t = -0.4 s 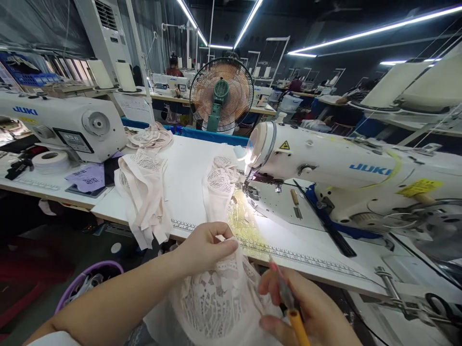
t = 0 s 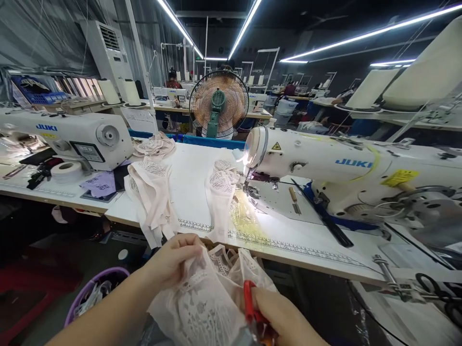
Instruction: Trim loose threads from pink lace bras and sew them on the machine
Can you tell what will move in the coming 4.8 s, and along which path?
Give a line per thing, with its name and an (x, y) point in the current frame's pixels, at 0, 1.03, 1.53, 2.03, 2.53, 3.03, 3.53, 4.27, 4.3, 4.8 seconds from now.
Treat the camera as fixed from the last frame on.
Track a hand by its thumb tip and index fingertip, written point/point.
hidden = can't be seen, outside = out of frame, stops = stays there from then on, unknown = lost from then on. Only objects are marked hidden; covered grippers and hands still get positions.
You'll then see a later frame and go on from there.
scissors with orange and red handles: (286, 270) (280, 245) (288, 248) (299, 252) (230, 265) (231, 283) (223, 237) (218, 220) stops
pink lace bra: (204, 303) (215, 261) hidden hidden hidden hidden hidden hidden hidden hidden
pink lace bra: (220, 194) (223, 199) (226, 249) (223, 238) (188, 257) (199, 300) (208, 269) (212, 259) stops
left hand: (202, 244)/(196, 253) (216, 201)/(211, 205) (203, 279)/(213, 252) (205, 232)/(209, 231) unknown

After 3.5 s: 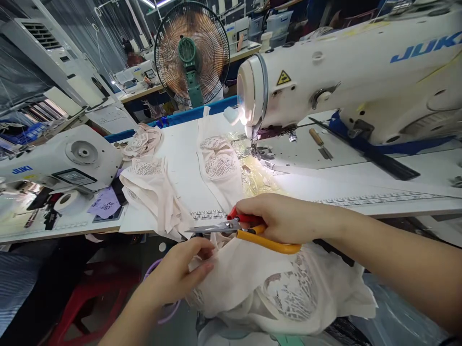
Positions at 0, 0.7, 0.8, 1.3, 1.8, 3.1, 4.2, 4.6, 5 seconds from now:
scissors with orange and red handles: (242, 231) (228, 216) (227, 216) (227, 220) (227, 222) (248, 251) (275, 255) (286, 257) (287, 251)
pink lace bra: (235, 274) (238, 269) (239, 269) (239, 270) (235, 273) (211, 277) (236, 279) (245, 296) (240, 283)
left hand: (209, 264)/(215, 259) (230, 236)/(221, 238) (230, 235)/(222, 238) (232, 235)/(225, 238) (231, 236)/(232, 238) (215, 235)/(213, 247) (227, 256)/(226, 254) (263, 263)/(257, 262) (208, 242)/(220, 242)
right hand: (255, 233)/(256, 229) (239, 227)/(250, 217) (240, 227)/(250, 217) (241, 227)/(249, 219) (238, 229)/(247, 219) (242, 273)/(263, 277) unknown

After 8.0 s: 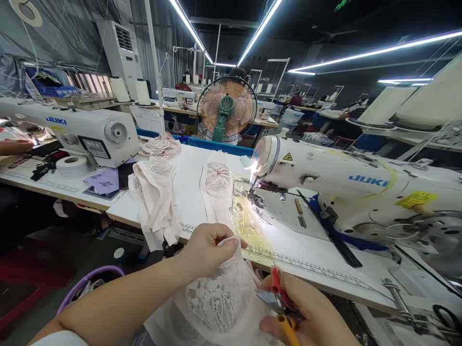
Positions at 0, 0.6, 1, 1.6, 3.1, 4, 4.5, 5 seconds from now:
scissors with orange and red handles: (283, 311) (278, 272) (278, 269) (261, 312) (325, 304) hidden hidden (265, 267)
pink lace bra: (217, 303) (221, 304) (221, 302) (201, 310) (229, 294) hidden hidden hidden
pink lace bra: (218, 189) (218, 189) (218, 189) (218, 189) (218, 193) (229, 249) (216, 261) (202, 272)
left hand: (240, 242)/(237, 255) (230, 241)/(232, 250) (230, 240)/(231, 249) (230, 246)/(216, 248) (213, 190)/(209, 186) (222, 289)/(242, 264) unknown
right hand: (263, 314)/(267, 298) (268, 281)/(293, 283) (269, 277)/(293, 283) (251, 314)/(260, 314) (320, 309)/(327, 313) unknown

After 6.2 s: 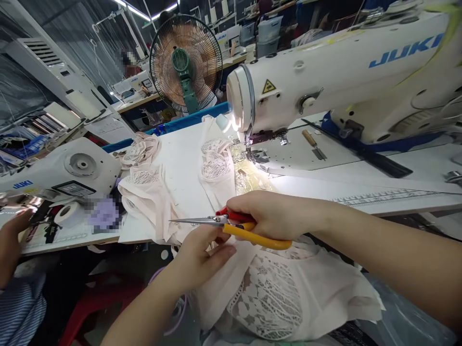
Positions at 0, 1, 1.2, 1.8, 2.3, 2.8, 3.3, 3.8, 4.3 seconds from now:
scissors with orange and red handles: (232, 226) (224, 214) (223, 217) (266, 253) (256, 254) (253, 256) (260, 253) hidden hidden
pink lace bra: (227, 284) (228, 269) (226, 274) (209, 271) (209, 274) (207, 278) (246, 303) (238, 297) (245, 320)
left hand: (227, 245)/(227, 247) (236, 233)/(226, 239) (233, 230)/(236, 231) (213, 227)/(209, 230) (211, 228)/(206, 234) (212, 231)/(206, 238) (242, 271)/(233, 261) (219, 272)/(223, 271) (239, 285)/(240, 285)
right hand: (241, 233)/(248, 223) (239, 222)/(243, 214) (239, 225)/(243, 218) (262, 268)/(287, 270) (248, 272)/(271, 278) (242, 271)/(261, 277) (243, 263)/(255, 255) unknown

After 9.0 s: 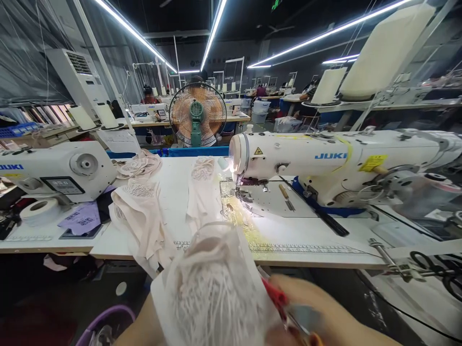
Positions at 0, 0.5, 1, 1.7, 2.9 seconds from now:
scissors with orange and red handles: (295, 321) (251, 283) (215, 339) (222, 264) (208, 249)
pink lace bra: (213, 293) (204, 296) (206, 335) (227, 293) (228, 294)
right hand: (258, 341)/(260, 342) (248, 292)/(258, 291) outside (230, 273)/(240, 263) (224, 261)/(228, 251)

